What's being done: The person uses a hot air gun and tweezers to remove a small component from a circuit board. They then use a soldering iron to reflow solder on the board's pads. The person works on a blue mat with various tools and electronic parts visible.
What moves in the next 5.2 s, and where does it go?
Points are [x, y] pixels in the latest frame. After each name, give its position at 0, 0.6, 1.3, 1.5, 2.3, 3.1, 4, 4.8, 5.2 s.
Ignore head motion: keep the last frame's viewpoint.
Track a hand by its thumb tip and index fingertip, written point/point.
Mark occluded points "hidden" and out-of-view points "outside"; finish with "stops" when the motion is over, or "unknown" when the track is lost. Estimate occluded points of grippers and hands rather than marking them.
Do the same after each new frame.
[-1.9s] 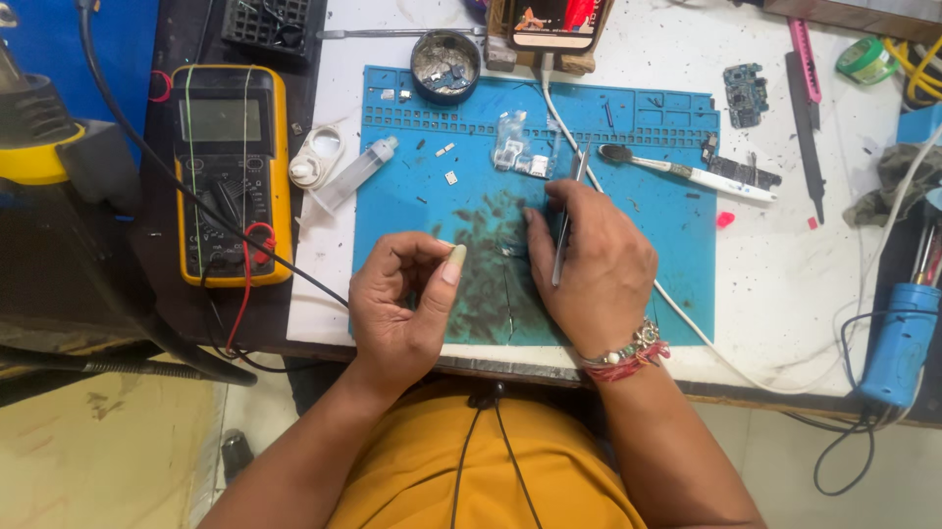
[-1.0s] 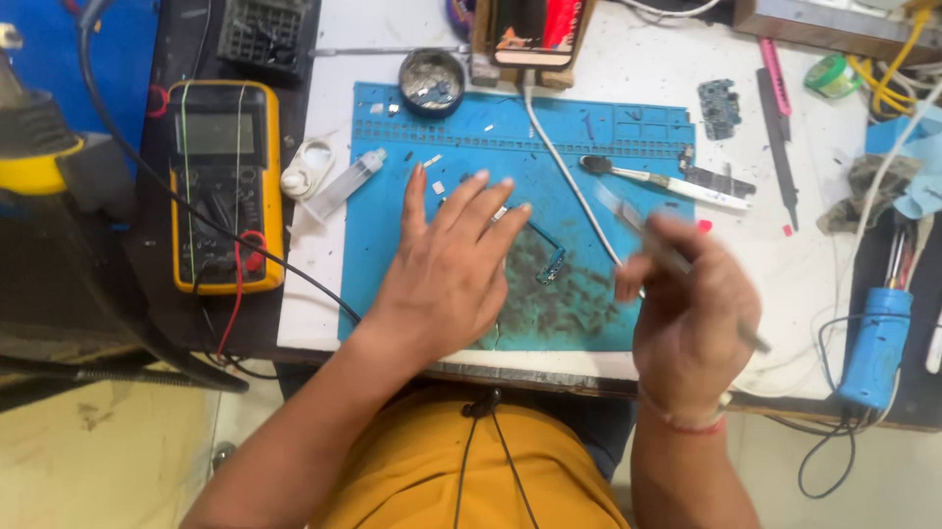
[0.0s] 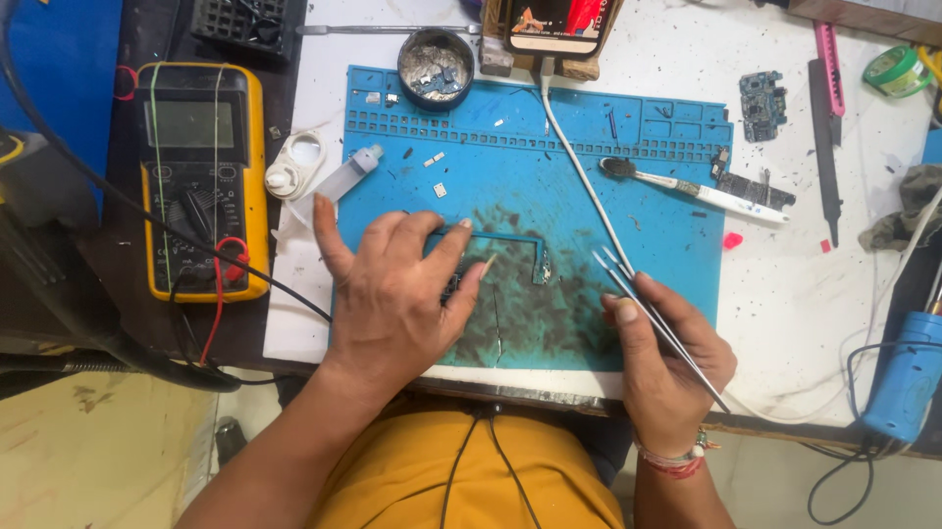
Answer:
metal tweezers: [662, 329] [614, 341] [611, 340] [607, 341] [612, 341] [609, 339] [609, 338] stops
blue circuit board with a long thin arm: [480, 242] [498, 234] [496, 237] [496, 238] [499, 237] [498, 237] [499, 235] stops
left hand: [479, 275]/[463, 231] [513, 294]/[509, 264] stops
right hand: [628, 306]/[641, 278] [581, 314]/[590, 303] [575, 311]/[584, 300] [572, 312]/[580, 301] [578, 312]/[586, 304] [575, 310]/[583, 301] [573, 311]/[579, 303] [578, 306]/[586, 297] [576, 301]/[584, 294]

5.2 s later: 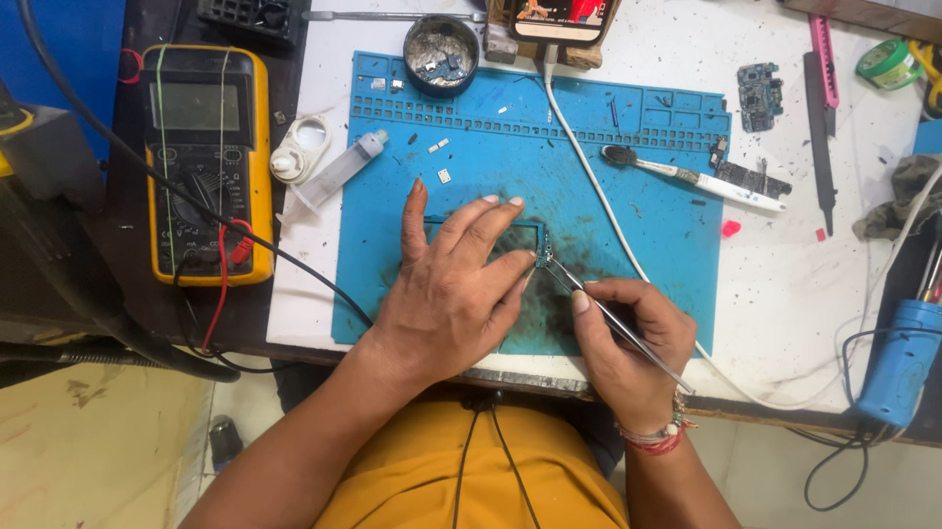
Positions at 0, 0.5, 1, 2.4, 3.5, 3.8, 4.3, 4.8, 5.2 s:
metal tweezers: [621, 325] [619, 323] [651, 329] hidden [502, 349] [631, 327] [631, 331] [616, 336] [615, 335]
blue circuit board with a long thin arm: [518, 225] [519, 225] [452, 257] [452, 257] [451, 291] [466, 288] stops
black and yellow hot air gun: [12, 159] [12, 159] [12, 159] [177, 331] [193, 399] [386, 224] [461, 192] [470, 196] [477, 201]
left hand: [524, 285]/[526, 259] [522, 287]/[525, 264] [93, 300]/outside outside/[84, 397] outside/[7, 489] [215, 164]/[216, 172] [444, 90]/[439, 134] [478, 98]/[457, 149] [484, 106]/[466, 151]
right hand: [585, 294]/[593, 287] [583, 292]/[591, 285] [633, 304]/[632, 278] [396, 526]/outside [463, 346]/[463, 309] [607, 315]/[625, 273] [603, 309]/[607, 279] [577, 311]/[589, 286] [576, 307]/[586, 285]

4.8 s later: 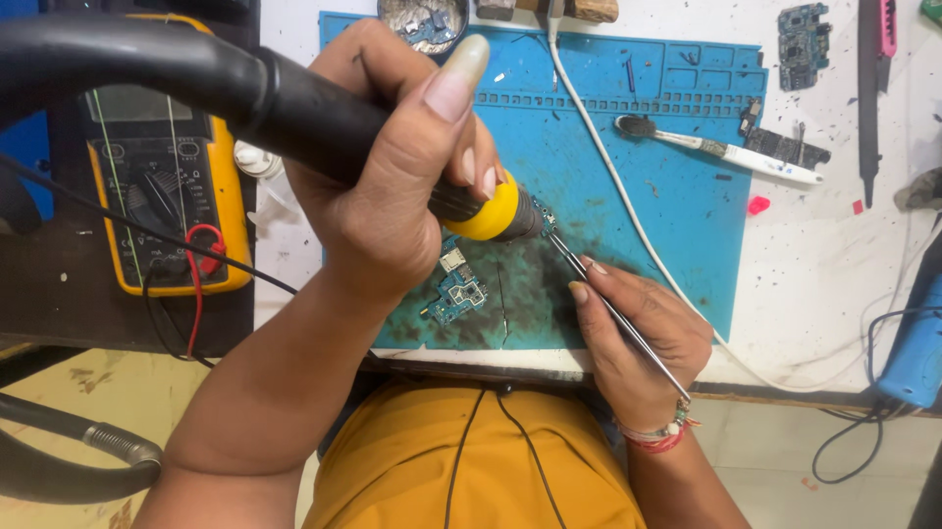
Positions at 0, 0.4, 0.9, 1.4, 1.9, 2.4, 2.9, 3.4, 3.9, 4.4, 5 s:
black and yellow hot air gun: [453, 197] [461, 202] [462, 202] [463, 199] [460, 200] [460, 200] [461, 201] [463, 201] [462, 202] [463, 202] [463, 214]
left hand: [458, 74]/[434, 138] [466, 85]/[446, 140] [472, 87]/[446, 143] [467, 89]/[448, 132] [463, 88]/[446, 135] [463, 88]/[446, 141] [464, 91]/[449, 142] [469, 91]/[453, 142] [469, 91]/[454, 143] [469, 90]/[449, 143] [472, 97]/[446, 153]

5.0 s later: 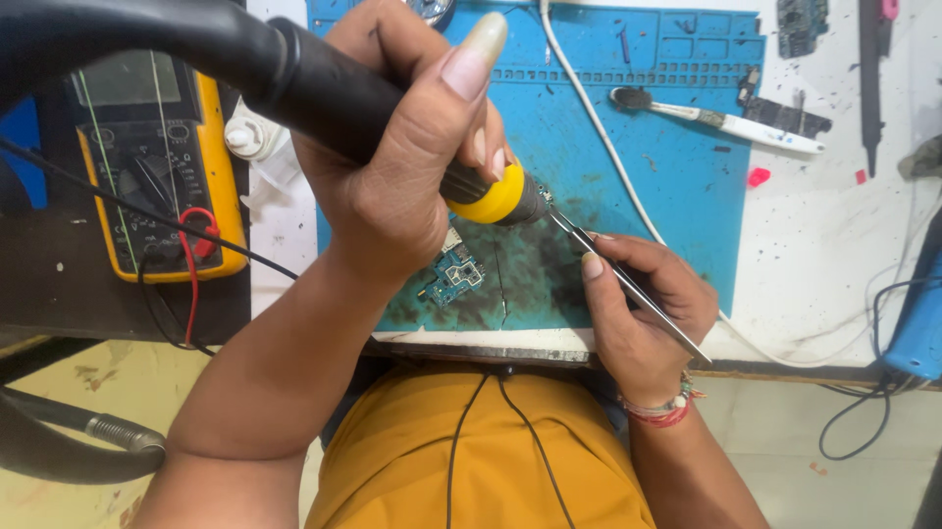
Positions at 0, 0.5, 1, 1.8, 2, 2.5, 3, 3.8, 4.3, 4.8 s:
metal tweezers: [630, 287] [643, 290] [635, 300] [638, 292] [640, 292] [641, 313] [648, 329] [641, 325] stops
blue circuit board with a long thin arm: [456, 259] [456, 259] [456, 259] [465, 250] [472, 236] [502, 211] [504, 213] [498, 216] stops
black and yellow hot air gun: [464, 182] [330, 288] outside outside stops
left hand: [472, 59]/[446, 120] [61, 366]/[194, 300] outside [481, 307]/[452, 259] [491, 290]/[469, 200] [471, 281]/[485, 215] [478, 282]/[482, 233] [478, 277]/[478, 239] stops
right hand: [596, 258]/[606, 243] [610, 264]/[625, 243] [603, 274]/[613, 253] [603, 263]/[621, 238] [600, 272]/[619, 246] [605, 289]/[621, 273] [607, 296]/[622, 286] [595, 285]/[610, 276] stops

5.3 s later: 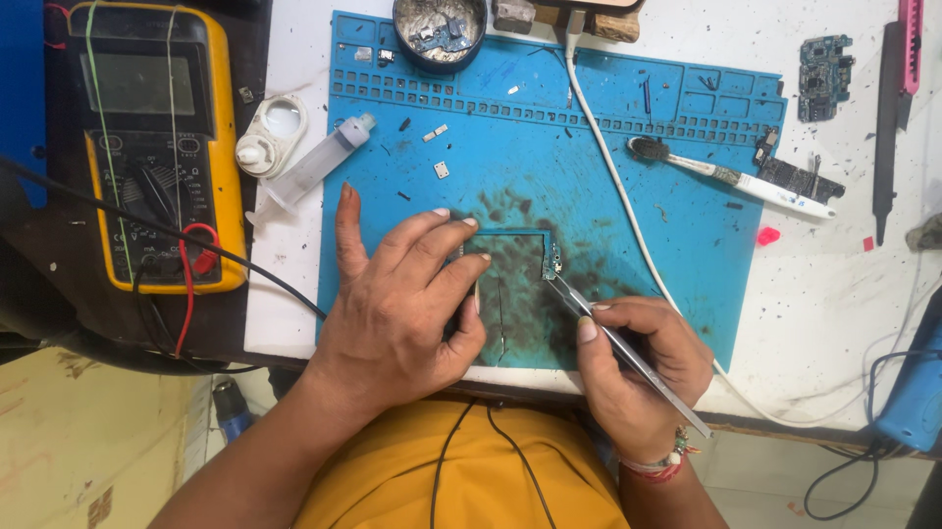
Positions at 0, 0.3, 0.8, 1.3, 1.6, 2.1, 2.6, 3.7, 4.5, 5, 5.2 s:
metal tweezers: [630, 354] [630, 354] [622, 339] [615, 344] [627, 349] [624, 337] [632, 337] [602, 340] [660, 361] [665, 351] [691, 361]
blue circuit board with a long thin arm: [497, 234] [501, 235] [482, 216] [464, 247] [462, 300] [479, 277] [478, 267] [476, 294] [473, 299] [486, 315] [503, 331]
left hand: [475, 302]/[479, 264] [476, 301]/[480, 265] [471, 295]/[472, 254] [476, 300]/[474, 248] [485, 301]/[478, 249] [487, 293]/[483, 234] [489, 289]/[484, 234] [474, 285]/[480, 240] [473, 283]/[478, 238] [473, 283]/[485, 240] [494, 297]/[502, 251]
right hand: [591, 321]/[607, 313] [590, 324]/[603, 316] [585, 310]/[598, 304] [580, 312]/[591, 305] [589, 314]/[602, 309] [589, 304]/[603, 296] [599, 304]/[613, 296] [578, 288]/[591, 255] [635, 302]/[636, 260] [656, 319]/[650, 252] [736, 379]/[668, 248]

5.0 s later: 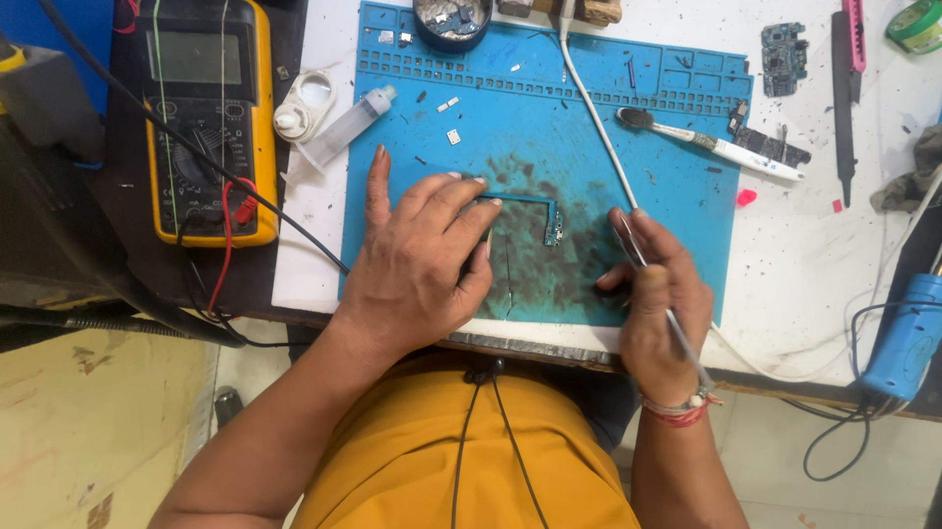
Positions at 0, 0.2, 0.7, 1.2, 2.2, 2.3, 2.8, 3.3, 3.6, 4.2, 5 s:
metal tweezers: [662, 301] [687, 309] [693, 314] [674, 317] [677, 311] [673, 307] [659, 298] [633, 291] [613, 275] [601, 269] [638, 308]
blue circuit board with a long thin arm: [505, 198] [521, 207] [484, 230] stops
translucent plastic syringe: [343, 131] [343, 131] [343, 131] [343, 131] [343, 131] [343, 131] [357, 116] [453, 198] [466, 198] [474, 202] [372, 143]
left hand: [482, 250]/[492, 208] [501, 262]/[508, 216] [612, 277]/[642, 219] [596, 214]/[584, 225] [433, 154]/[411, 114] [394, 143]/[360, 99] [386, 134]/[339, 94] [459, 207]/[456, 174] [471, 208]/[476, 175] [478, 212]/[484, 186] [515, 247]/[497, 198]
right hand: [651, 266]/[639, 217] [727, 306]/[656, 218] [746, 323]/[655, 219] [694, 317]/[626, 234] [686, 293]/[640, 248] [676, 286]/[641, 250] [641, 272]/[639, 253] [605, 277]/[617, 250] [582, 264]/[586, 237] [572, 261]/[576, 235] [613, 286]/[616, 264]

